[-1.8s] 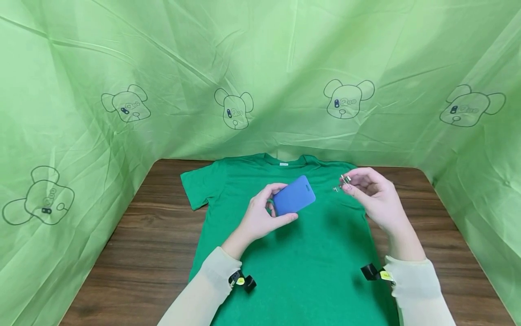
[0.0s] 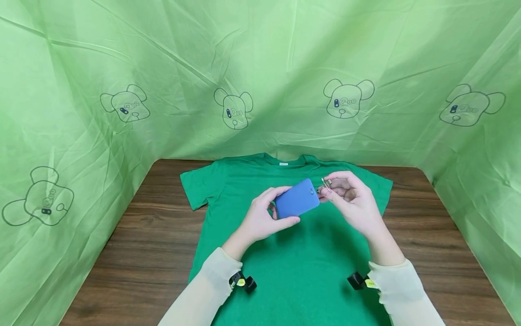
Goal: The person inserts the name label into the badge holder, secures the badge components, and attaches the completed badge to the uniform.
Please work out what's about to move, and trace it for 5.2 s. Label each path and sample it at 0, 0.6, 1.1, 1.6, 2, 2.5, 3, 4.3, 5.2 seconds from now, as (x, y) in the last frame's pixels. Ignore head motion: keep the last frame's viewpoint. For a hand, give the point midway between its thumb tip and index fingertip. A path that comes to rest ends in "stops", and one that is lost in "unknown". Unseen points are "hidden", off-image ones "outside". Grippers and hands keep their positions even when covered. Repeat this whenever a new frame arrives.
blue badge holder: (297, 199) (297, 200) (297, 200) (299, 203) (304, 206) (307, 209) (307, 211) stops
left hand: (295, 204) (296, 205) (297, 206) (298, 210) (294, 207) (297, 213) stops
right hand: (326, 186) (326, 184) (325, 182) (315, 188) stops

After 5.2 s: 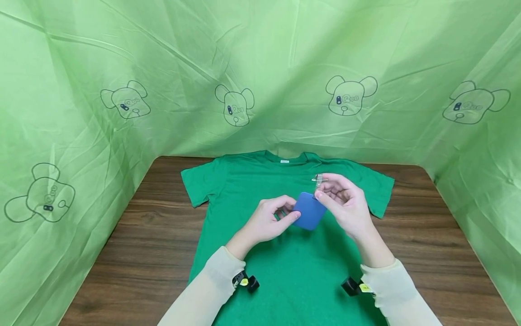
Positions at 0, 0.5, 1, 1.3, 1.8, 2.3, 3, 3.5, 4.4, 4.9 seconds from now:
blue badge holder: (309, 211) (310, 212) (308, 215) (306, 221) (303, 228) (302, 224) (307, 225) (305, 225) (301, 208) (302, 209)
metal badge clip: (318, 182) (319, 183) (322, 189) (318, 198) (304, 203) (304, 202) (301, 204) (300, 203) (298, 196) (299, 198)
left hand: (299, 214) (298, 214) (298, 209) (298, 205) (298, 206) (298, 206) (296, 205) stops
right hand: (319, 187) (318, 187) (318, 193) (311, 201) (304, 210) (304, 207) (304, 208) (303, 209) (304, 200) (303, 199)

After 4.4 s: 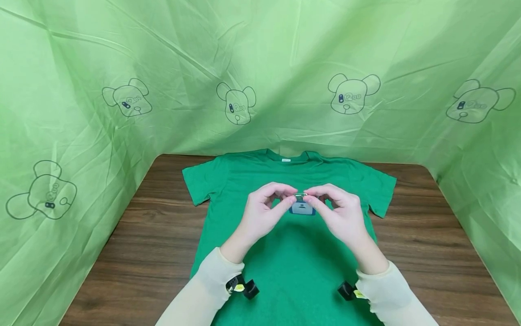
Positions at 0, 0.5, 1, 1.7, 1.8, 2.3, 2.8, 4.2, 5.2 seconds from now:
blue badge holder: (303, 206) (304, 208) (304, 212) (306, 210) (306, 210) (306, 211) (302, 209) (297, 227) (294, 220)

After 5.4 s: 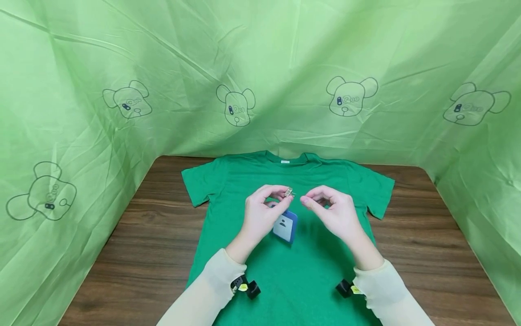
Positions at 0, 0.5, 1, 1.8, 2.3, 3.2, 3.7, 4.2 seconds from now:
blue badge holder: (285, 226) (286, 225) (295, 211) (309, 208) stops
metal badge clip: (289, 193) (292, 192) (303, 182) (312, 182) stops
left hand: (291, 195) (293, 194) (302, 180) (310, 179) stops
right hand: (303, 200) (316, 195) (326, 179) (321, 179) (322, 180) (324, 179) (324, 176) (320, 180)

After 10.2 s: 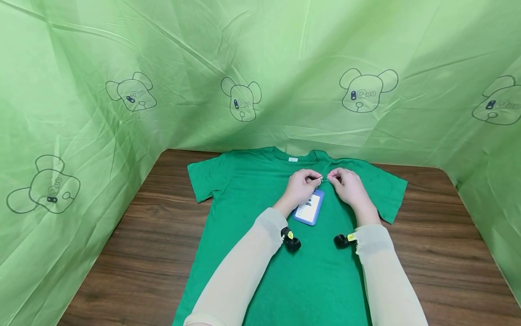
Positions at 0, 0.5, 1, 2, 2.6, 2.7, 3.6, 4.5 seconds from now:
blue badge holder: (309, 207) (308, 207) (307, 206) (306, 205) (307, 206) (308, 206) (320, 211) (319, 212)

